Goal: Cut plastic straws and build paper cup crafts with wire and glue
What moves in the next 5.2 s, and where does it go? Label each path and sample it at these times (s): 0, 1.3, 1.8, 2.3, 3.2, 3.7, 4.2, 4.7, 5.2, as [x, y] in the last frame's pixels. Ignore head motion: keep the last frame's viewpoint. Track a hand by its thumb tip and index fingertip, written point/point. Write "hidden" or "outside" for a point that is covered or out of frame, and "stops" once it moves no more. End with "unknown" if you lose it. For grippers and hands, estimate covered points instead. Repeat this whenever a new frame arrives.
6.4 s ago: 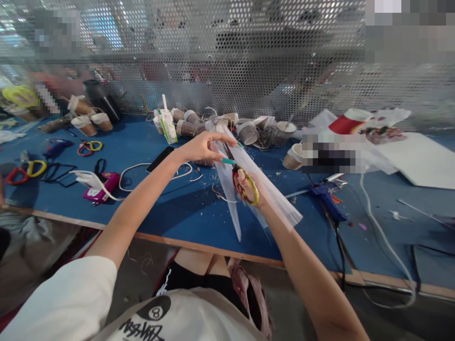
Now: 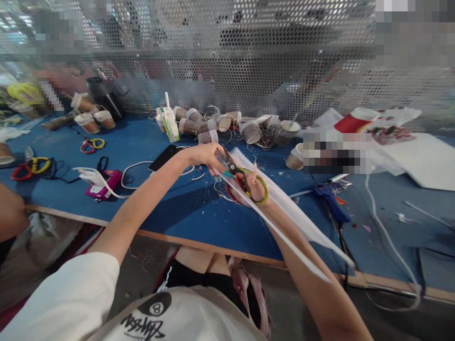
red and yellow scissors: [240, 177] [236, 180] [238, 178] [273, 170] [247, 171] [259, 166] stops
translucent ribbed sheet: [279, 197] [291, 198] [288, 201] [238, 154] [218, 123] [210, 110] stops
narrow translucent ribbed strip: hidden hidden hidden [229, 193] [240, 147] [246, 125] [244, 161] [239, 160] [238, 162]
left hand: [226, 174]/[238, 164] [222, 181]/[223, 174] [222, 187]/[229, 182] [214, 156]/[231, 130] unknown
right hand: [248, 168]/[234, 184] [243, 165]/[232, 189] [248, 163]/[236, 190] [296, 158]/[264, 184] [242, 171]/[251, 176] [253, 164]/[263, 159] [246, 162]/[242, 155] [246, 164]/[243, 154] [302, 161]/[306, 169]

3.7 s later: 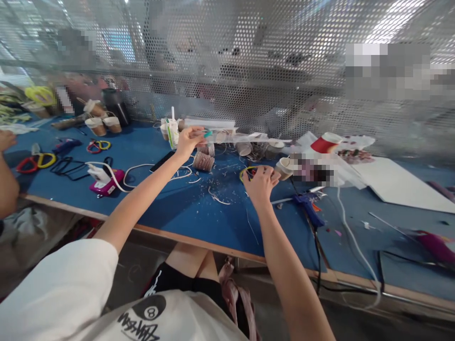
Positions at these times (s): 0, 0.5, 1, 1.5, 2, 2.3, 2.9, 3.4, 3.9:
narrow translucent ribbed strip: [238, 138] [235, 167] [231, 166] [230, 168] [228, 192] [227, 195] [223, 195] [223, 195] [214, 190]
left hand: [207, 134]/[202, 129] [202, 157]/[197, 153] [197, 156]/[197, 155] [193, 155]/[192, 157] [199, 161]/[198, 166] [203, 168]/[198, 167] [218, 191]/[219, 190] [190, 152]/[190, 149] [204, 164]/[193, 155]
right hand: [243, 172]/[252, 168] [237, 168]/[234, 163] [237, 170]/[235, 161] [283, 171]/[287, 178] [258, 164]/[258, 176] [252, 166]/[251, 177] [217, 185]/[232, 174] [220, 183]/[227, 180] [218, 194]/[222, 189]

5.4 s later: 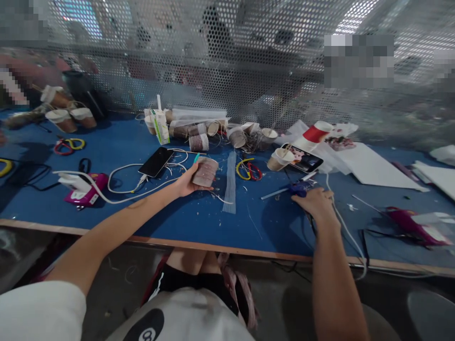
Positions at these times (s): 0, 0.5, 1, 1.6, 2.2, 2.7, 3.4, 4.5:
blue hot glue gun: [302, 190] [321, 179] [265, 163] [246, 174] stops
left hand: [199, 160]/[209, 167] [203, 166]/[207, 165] [205, 166]/[205, 164] [213, 184]/[212, 166] stops
right hand: [288, 195]/[303, 186] [298, 175]/[302, 180] [249, 163]/[252, 169] [230, 180]/[237, 187] [232, 182]/[240, 187] [234, 185]/[241, 192] [238, 183]/[248, 189] [234, 185]/[242, 192]

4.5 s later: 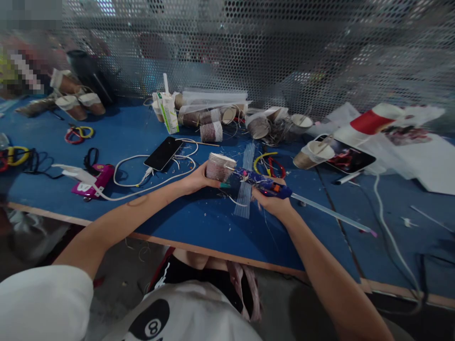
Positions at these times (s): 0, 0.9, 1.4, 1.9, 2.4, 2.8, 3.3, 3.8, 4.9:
blue hot glue gun: [269, 185] [266, 185] [269, 184] [269, 183] [269, 183] [267, 185] [268, 185] [266, 186] [258, 189]
left hand: [223, 186]/[222, 165] [223, 186]/[223, 166] [222, 185]/[223, 166] [222, 185]/[223, 165] [222, 185]/[223, 166] [222, 185]/[222, 166] [222, 185]/[223, 166] [222, 185]/[222, 166] [219, 185]/[227, 174]

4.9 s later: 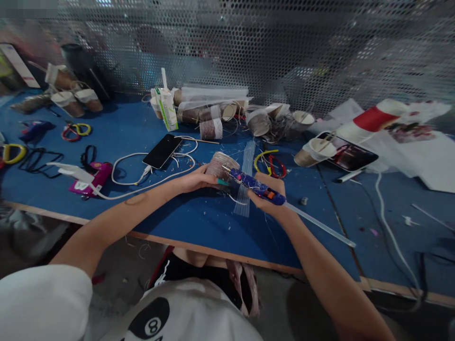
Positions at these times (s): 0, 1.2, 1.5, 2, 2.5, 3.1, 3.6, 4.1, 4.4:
blue hot glue gun: [259, 188] [261, 189] [261, 189] [268, 181] [262, 186] [259, 188] [262, 190] [262, 187] [265, 188]

